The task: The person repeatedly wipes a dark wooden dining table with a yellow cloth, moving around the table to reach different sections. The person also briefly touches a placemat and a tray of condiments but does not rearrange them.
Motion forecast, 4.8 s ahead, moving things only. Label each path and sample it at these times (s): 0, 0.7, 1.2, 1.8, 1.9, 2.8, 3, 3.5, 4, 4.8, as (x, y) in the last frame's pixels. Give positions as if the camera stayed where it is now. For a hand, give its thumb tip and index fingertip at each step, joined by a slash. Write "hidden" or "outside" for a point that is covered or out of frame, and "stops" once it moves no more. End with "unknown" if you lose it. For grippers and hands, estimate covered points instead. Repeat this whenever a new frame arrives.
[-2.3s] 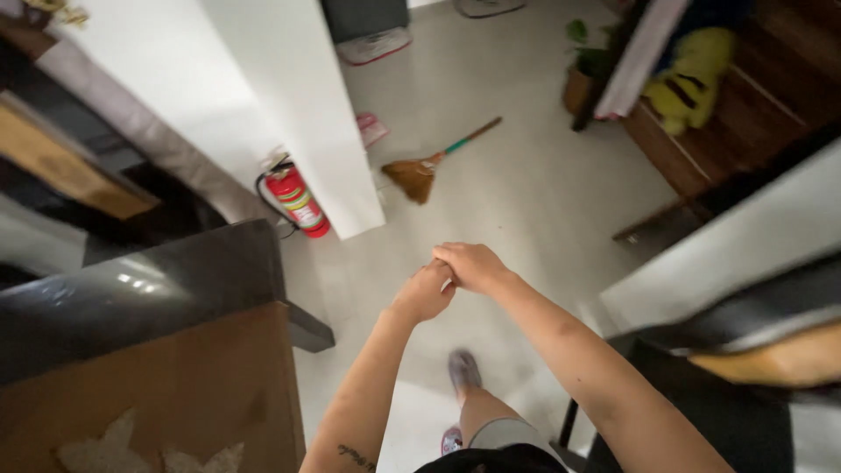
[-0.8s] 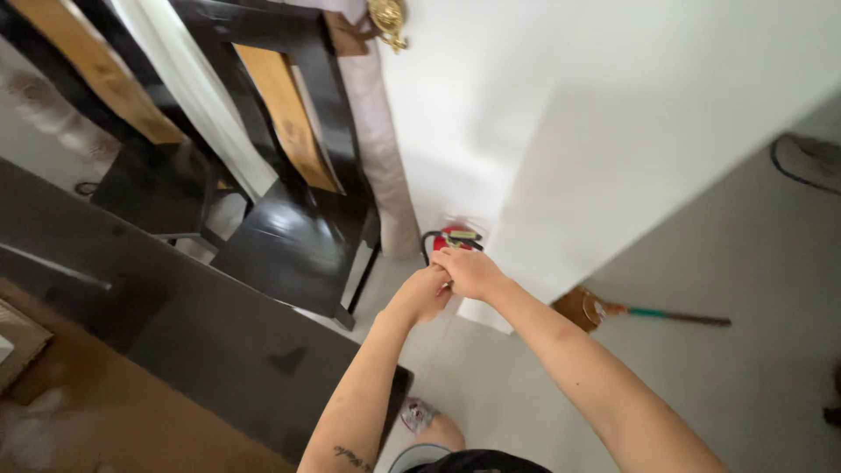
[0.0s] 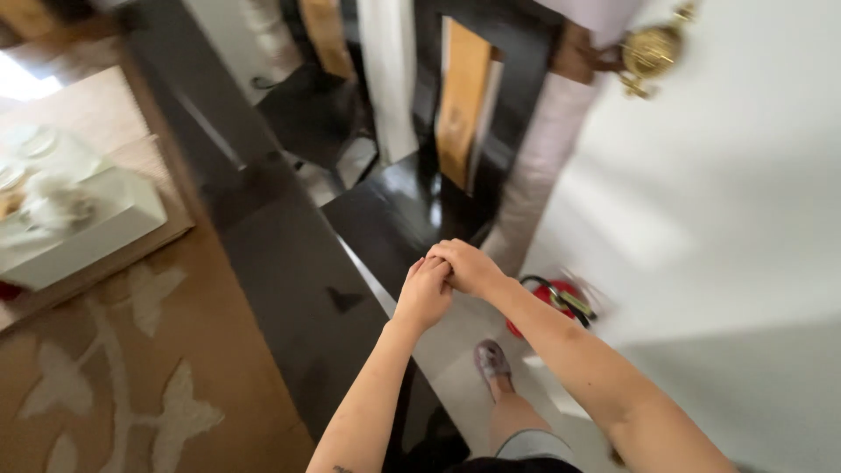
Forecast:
left hand: (446, 282)/(453, 272) (414, 212)/(409, 194) (409, 224)/(375, 193) (413, 226)/(380, 187) (411, 226)/(380, 188) (343, 220)/(334, 207) (316, 228)/(301, 220) (292, 279)/(279, 272) (238, 388)/(223, 382) (200, 461)/(187, 453)
right hand: (440, 275)/(431, 264) (422, 195)/(416, 196) (407, 184)/(400, 183) (391, 205)/(375, 185) (393, 206)/(375, 184) (351, 209)/(349, 205) (336, 218)/(331, 216) (301, 242)/(297, 245) (250, 332)/(245, 337) (208, 388)/(203, 394)

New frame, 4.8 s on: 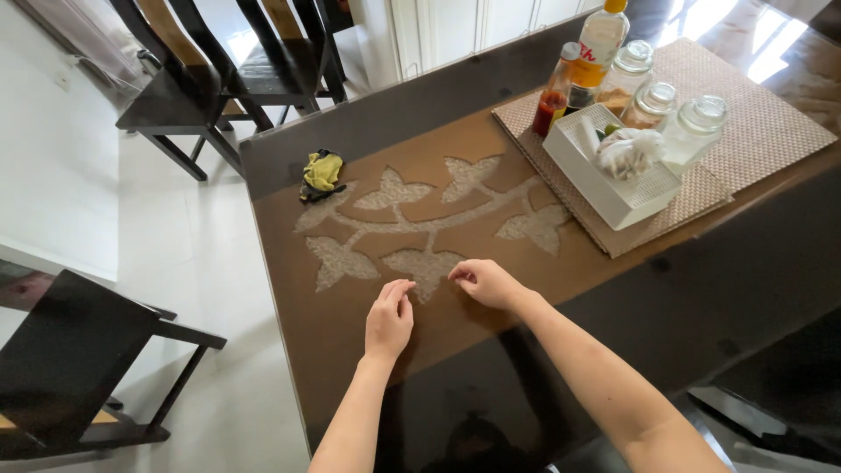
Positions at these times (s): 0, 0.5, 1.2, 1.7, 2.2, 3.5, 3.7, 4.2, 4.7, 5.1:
left hand: (405, 296)/(411, 284) (401, 284)/(407, 274) (396, 271)/(402, 259) (389, 270)/(390, 256) (391, 260)/(390, 246) (448, 211)/(448, 201) (458, 197)/(458, 187) (455, 200)/(456, 189) (462, 202)/(460, 191) (470, 208)/(469, 197)
right hand: (459, 283)/(453, 278) (453, 268)/(447, 265) (451, 255)/(446, 252) (451, 237)/(444, 229) (443, 229)/(436, 225) (488, 214)/(476, 206) (493, 200)/(480, 186) (491, 195)/(479, 181) (498, 208)/(487, 191) (504, 210)/(494, 194)

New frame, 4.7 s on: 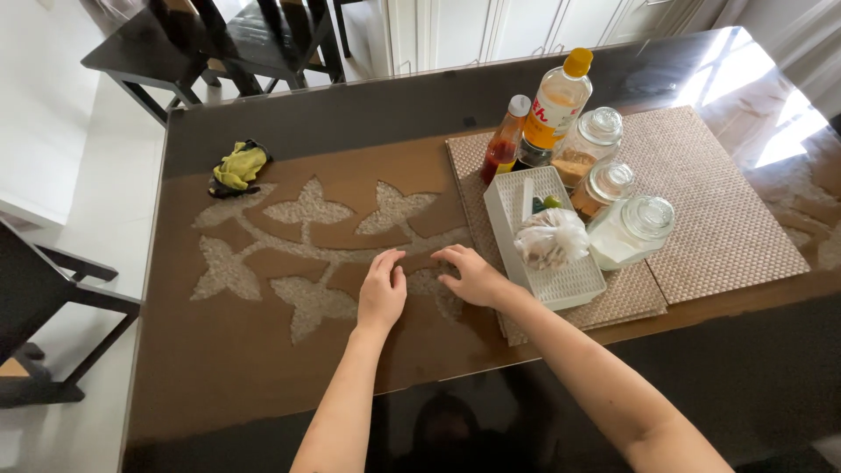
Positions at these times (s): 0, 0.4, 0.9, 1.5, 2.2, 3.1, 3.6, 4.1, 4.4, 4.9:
left hand: (398, 268)/(400, 253) (407, 275)/(410, 261) (415, 267)/(420, 254) (440, 187)/(446, 180) (774, 158)/(794, 145) (751, 205)/(746, 185) (742, 209)/(735, 187) (814, 217)/(808, 197) outside outside
right hand: (441, 280)/(435, 257) (450, 283)/(445, 260) (453, 296)/(447, 269) (524, 222)/(511, 211) (761, 168)/(750, 154) (754, 203)/(751, 185) (725, 197)/(726, 178) (821, 219)/(826, 194) outside outside

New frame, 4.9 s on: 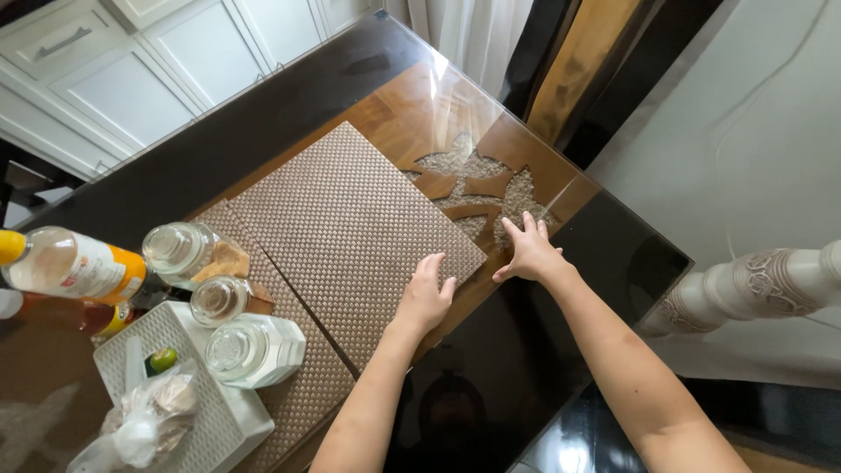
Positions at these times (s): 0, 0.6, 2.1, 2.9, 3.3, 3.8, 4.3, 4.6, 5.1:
left hand: (453, 280)/(440, 254) (476, 282)/(456, 250) (618, 386)/(603, 375) (535, 374)/(542, 354) (515, 397)/(512, 346) (516, 397)/(515, 344) (526, 401)/(524, 347) (551, 398)/(540, 352) (649, 434)/(645, 426)
right hand: (497, 285)/(504, 218) (524, 252)/(551, 226) (607, 288)/(641, 304) (580, 313)/(640, 317) (573, 326)/(625, 328) (573, 325)/(623, 328) (574, 327)/(629, 329) (580, 330)/(636, 330) (657, 382)/(657, 371)

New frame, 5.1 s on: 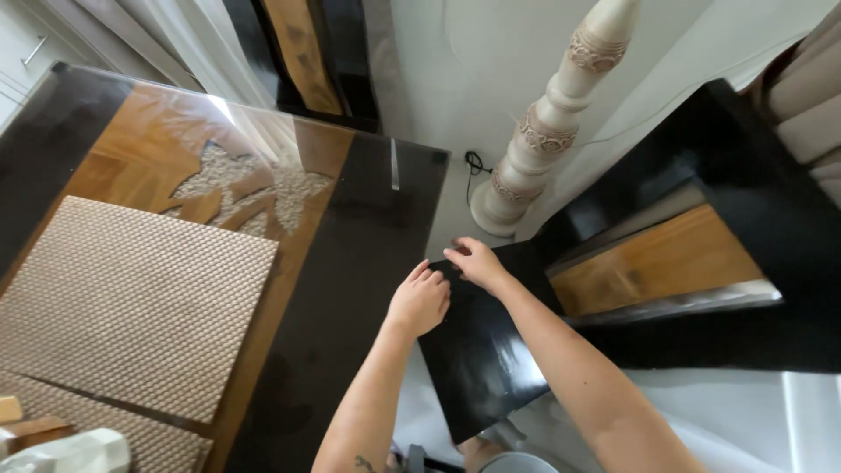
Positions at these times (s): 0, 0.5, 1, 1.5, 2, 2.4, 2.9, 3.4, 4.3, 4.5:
dark wooden glass-topped dining table: (158, 368) (158, 368) (146, 287) (170, 267) (177, 251) (165, 258) (69, 468) stops
left hand: (447, 298)/(445, 293) (429, 287)/(426, 291) (423, 281)/(424, 275) (421, 276)/(421, 264) (419, 266)/(420, 256) (414, 279)/(415, 270) (418, 274)/(416, 275) (398, 239)/(399, 195) (411, 283)/(395, 241) (402, 290)/(388, 253)
right hand: (446, 253)/(451, 243) (427, 225)/(423, 231) (397, 195)/(398, 214) (396, 186)/(407, 196) (392, 189)/(408, 193) (382, 187)/(395, 195) (394, 193)/(407, 198) (458, 207)/(460, 209) (449, 232)/(450, 231) (415, 236)/(419, 224)

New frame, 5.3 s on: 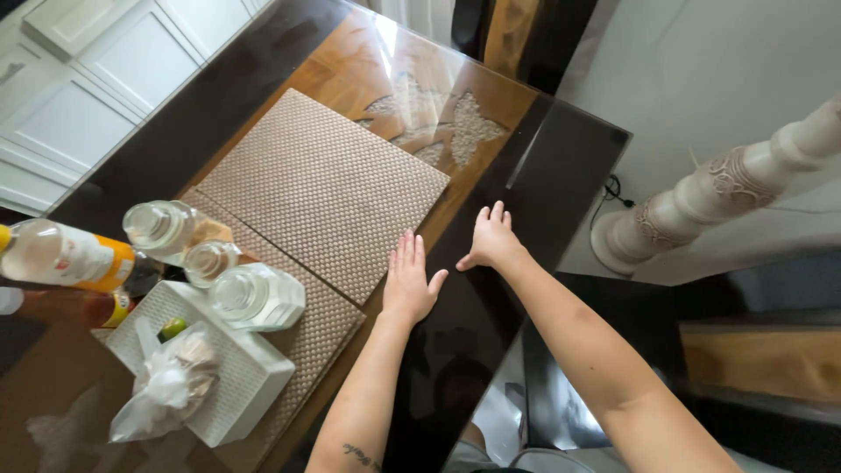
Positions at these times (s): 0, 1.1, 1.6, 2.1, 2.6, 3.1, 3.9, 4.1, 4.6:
left hand: (444, 272)/(412, 236) (447, 289)/(416, 262) (453, 302)/(420, 269) (381, 319)/(383, 310) (71, 461)/(64, 451) outside outside outside outside
right hand: (458, 269)/(487, 206) (481, 277)/(495, 207) (486, 276)/(489, 229) (391, 262)/(395, 261) (122, 411)/(116, 407) outside outside outside outside

